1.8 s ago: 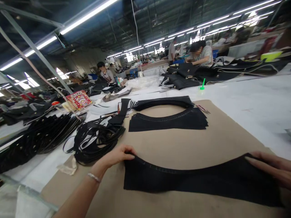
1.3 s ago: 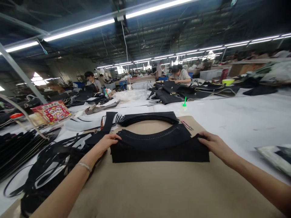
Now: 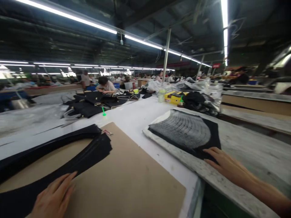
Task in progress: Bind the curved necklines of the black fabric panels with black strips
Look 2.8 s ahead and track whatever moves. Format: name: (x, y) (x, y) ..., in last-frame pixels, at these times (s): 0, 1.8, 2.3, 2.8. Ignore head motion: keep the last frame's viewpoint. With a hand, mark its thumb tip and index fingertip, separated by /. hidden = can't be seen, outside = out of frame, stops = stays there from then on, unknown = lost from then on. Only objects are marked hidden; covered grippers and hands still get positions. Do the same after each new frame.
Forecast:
black curved fabric panel: (57, 177) (99, 158) stops
black curved fabric panel with grey edge: (184, 147) hidden hidden (220, 165)
left hand: (82, 180)/(88, 169) (201, 157)/(201, 154) (204, 155)/(204, 155) (153, 158)/(160, 167)

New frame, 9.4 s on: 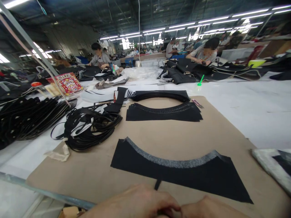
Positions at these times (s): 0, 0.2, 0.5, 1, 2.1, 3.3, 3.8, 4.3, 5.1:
narrow black binding strip: (158, 185) (172, 202) (173, 173) (171, 167) (166, 164) (170, 165) (169, 164) (170, 164) (175, 165)
left hand: outside (160, 195)/(170, 203) (160, 168)/(163, 171) (161, 162)/(160, 165) (156, 160)/(157, 162) (161, 176)/(177, 168) (160, 176)/(178, 167) (176, 177)/(187, 168) (181, 172)/(194, 167)

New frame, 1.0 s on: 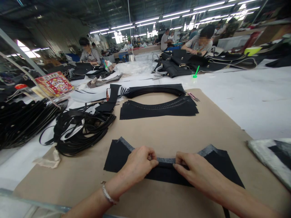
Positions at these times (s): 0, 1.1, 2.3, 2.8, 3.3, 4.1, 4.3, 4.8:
left hand: (155, 162)/(155, 165) (151, 159)/(152, 161) (155, 176)/(171, 167) (155, 175)/(173, 165) (171, 175)/(182, 165) (176, 170)/(189, 164) stops
right hand: (177, 165)/(180, 171) (172, 161)/(175, 169) (179, 160)/(185, 162) (190, 161)/(194, 166) (189, 161)/(194, 161) (210, 157)/(209, 156) (209, 156)/(213, 155) (218, 154)/(218, 156)

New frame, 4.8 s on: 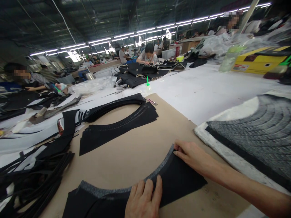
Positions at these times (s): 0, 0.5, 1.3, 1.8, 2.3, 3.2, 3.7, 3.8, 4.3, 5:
narrow black binding strip: (140, 185) (162, 173) (148, 180) (149, 180) (151, 181) (149, 184) (149, 183) (148, 183) (144, 185) (144, 185)
left hand: (150, 190)/(159, 177) (158, 196)/(158, 178) (97, 201)/(102, 191) (98, 197)/(100, 196) (101, 193)/(100, 190) (87, 190)/(88, 188) (87, 191)/(85, 185) (86, 191)/(83, 185) (72, 198)/(82, 189) (73, 190)/(86, 177)

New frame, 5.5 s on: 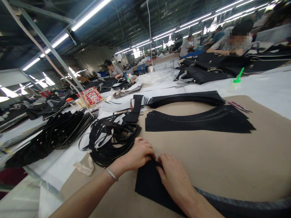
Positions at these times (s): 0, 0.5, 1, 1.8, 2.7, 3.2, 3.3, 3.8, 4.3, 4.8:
left hand: (150, 157)/(154, 161) (147, 158)/(156, 164) (143, 157)/(152, 161) (139, 164)/(152, 162) (154, 163)/(162, 165) (151, 167)/(163, 169) (152, 169)/(164, 170) (153, 173)/(166, 173) (162, 185)/(175, 180) (167, 189)/(182, 185)
right hand: (162, 167)/(159, 166) (166, 172)/(157, 170) (166, 174)/(154, 166) (158, 172)/(149, 156) (166, 174)/(162, 170) (171, 175)/(165, 175) (173, 176)/(166, 177) (178, 182)/(173, 185) (184, 186)/(180, 191) (200, 196)/(196, 204)

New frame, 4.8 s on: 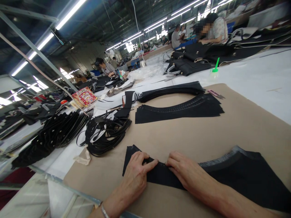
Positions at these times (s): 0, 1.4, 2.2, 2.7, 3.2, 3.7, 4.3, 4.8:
black curved fabric panel with grey edge: (186, 179) (185, 190) (184, 195) (183, 198) (189, 201) (193, 203) (191, 206) (190, 204)
narrow black binding strip: (165, 165) (178, 177) (183, 182) (183, 185) (193, 189) (202, 192) (202, 194) (202, 195)
left hand: (147, 165)/(159, 161) (162, 183)/(175, 175) (173, 184)/(184, 184) (169, 189)/(181, 188) (180, 200)/(192, 187) (191, 199)/(203, 189) (193, 198)/(205, 194) (196, 209)/(212, 199)
right hand: (172, 167)/(169, 173) (186, 180)/(184, 184) (191, 185)/(188, 189) (196, 189)/(199, 198) (203, 192)/(204, 200) (212, 194)/(215, 206) (209, 201)/(208, 204) (233, 210)/outside

